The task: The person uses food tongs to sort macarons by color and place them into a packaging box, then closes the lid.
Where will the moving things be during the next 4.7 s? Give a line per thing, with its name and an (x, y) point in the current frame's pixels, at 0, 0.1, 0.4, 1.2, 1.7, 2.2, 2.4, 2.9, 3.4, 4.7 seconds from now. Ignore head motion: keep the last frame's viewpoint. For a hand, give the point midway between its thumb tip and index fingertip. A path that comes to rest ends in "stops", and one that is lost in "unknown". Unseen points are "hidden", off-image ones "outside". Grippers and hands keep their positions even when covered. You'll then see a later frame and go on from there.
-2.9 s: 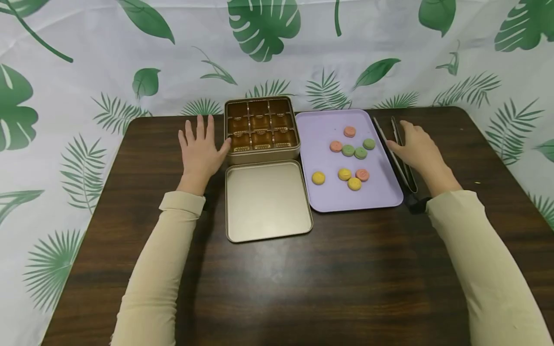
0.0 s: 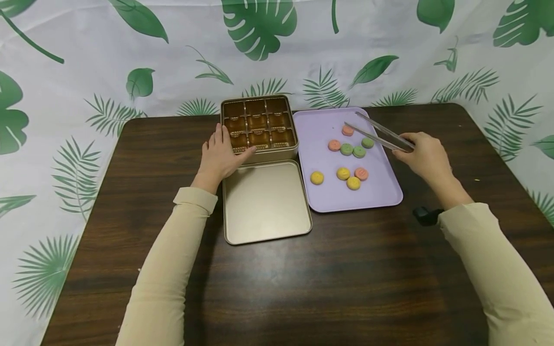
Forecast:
metal food tongs: (394, 141) (394, 143) (393, 146) (392, 147) (387, 137) (352, 122) (338, 118) (321, 118) (317, 119) (356, 122)
pink macaron: (348, 131) (348, 131) (348, 131) (349, 130) (344, 116) (310, 103) (298, 100) (281, 104) (277, 107) (276, 116)
left hand: (241, 137) (241, 137) (241, 136) (227, 132) stops
right hand: (400, 144) (400, 146) (398, 150) (396, 151) (391, 141) (360, 127) (347, 123) (328, 121) (323, 122) (363, 127)

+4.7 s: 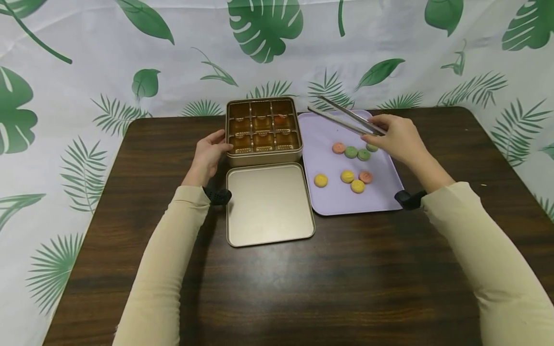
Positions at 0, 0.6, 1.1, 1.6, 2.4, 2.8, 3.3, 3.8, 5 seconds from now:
metal food tongs: (361, 125) (380, 151) (384, 155) (384, 155) (353, 131) (341, 131) (333, 134) (330, 133) (380, 140)
pink macaron: (338, 148) (338, 148) (338, 148) (338, 145) (309, 116) (296, 117) (289, 122) (285, 131) (285, 131)
right hand: (368, 130) (388, 153) (393, 159) (393, 158) (362, 136) (348, 134) (341, 136) (338, 136) (388, 145)

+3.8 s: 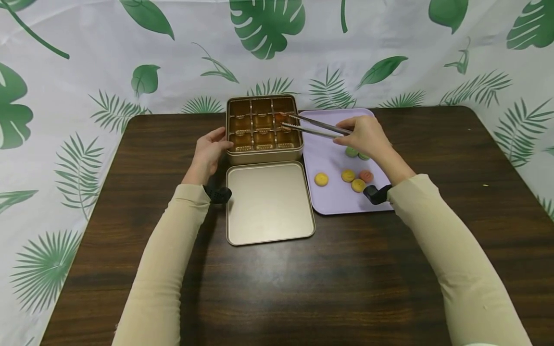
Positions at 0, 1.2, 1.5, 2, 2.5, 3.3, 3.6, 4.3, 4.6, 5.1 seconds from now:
metal food tongs: (332, 132) (382, 139) (393, 153) (415, 173) (419, 182) (411, 169) (399, 149) (348, 139) (338, 143) (333, 144)
pink macaron: (366, 176) (366, 176) (366, 176) (366, 176) (366, 176) (363, 159) (353, 134) (303, 128) (293, 133) (287, 136)
right hand: (339, 135) (390, 143) (404, 157) (425, 175) (431, 186) (422, 173) (411, 154) (361, 143) (349, 147) (344, 148)

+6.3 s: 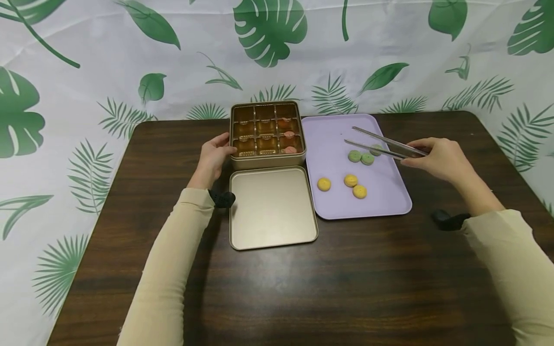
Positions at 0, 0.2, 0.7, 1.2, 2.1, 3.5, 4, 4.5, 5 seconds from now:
metal food tongs: (399, 150) (411, 155) (422, 163) (422, 163) (396, 134) (308, 122) (305, 122) (312, 120) (330, 118)
green macaron: (376, 151) (376, 151) (376, 151) (377, 149) (352, 117) (270, 111) (269, 112) (264, 119) (264, 119)
right hand: (405, 154) (419, 158) (432, 165) (433, 165) (406, 137) (318, 124) (314, 125) (319, 123) (338, 122)

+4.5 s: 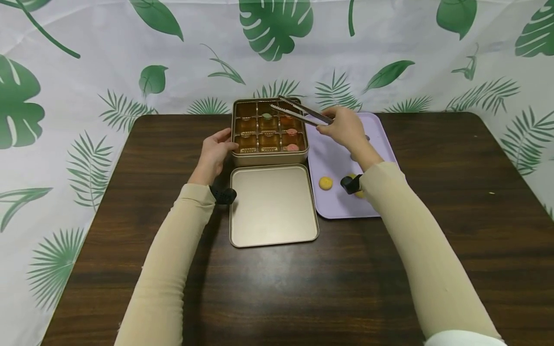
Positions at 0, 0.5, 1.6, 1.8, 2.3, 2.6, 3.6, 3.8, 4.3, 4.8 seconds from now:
metal food tongs: (315, 118) (334, 116) (397, 149) (401, 155) (404, 162) (404, 162) (369, 131) (352, 127) (322, 129) (313, 131)
green macaron: (357, 155) (357, 155) (357, 155) (357, 155) (357, 155) (358, 153) (325, 114) (308, 112) (278, 119) (271, 122)
right hand: (322, 121) (342, 120) (405, 153) (410, 158) (413, 165) (413, 165) (378, 135) (361, 131) (329, 132) (321, 133)

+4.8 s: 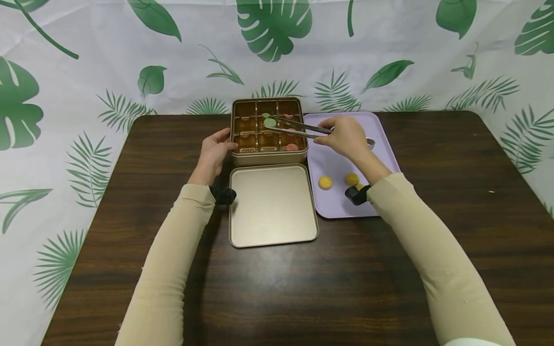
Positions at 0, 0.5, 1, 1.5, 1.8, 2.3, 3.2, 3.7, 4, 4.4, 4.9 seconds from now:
metal food tongs: (313, 132) (316, 131) (344, 128) (377, 144) (394, 155) (412, 167) (416, 170) (413, 165) (404, 153) (369, 139) (329, 141)
green macaron: (369, 158) (369, 158) (369, 158) (369, 158) (369, 158) (369, 158) (370, 157) (368, 149) (360, 135) (325, 123) (284, 131)
right hand: (320, 134) (323, 135) (351, 133) (385, 149) (400, 160) (419, 171) (425, 176) (421, 169) (411, 158) (378, 144) (339, 145)

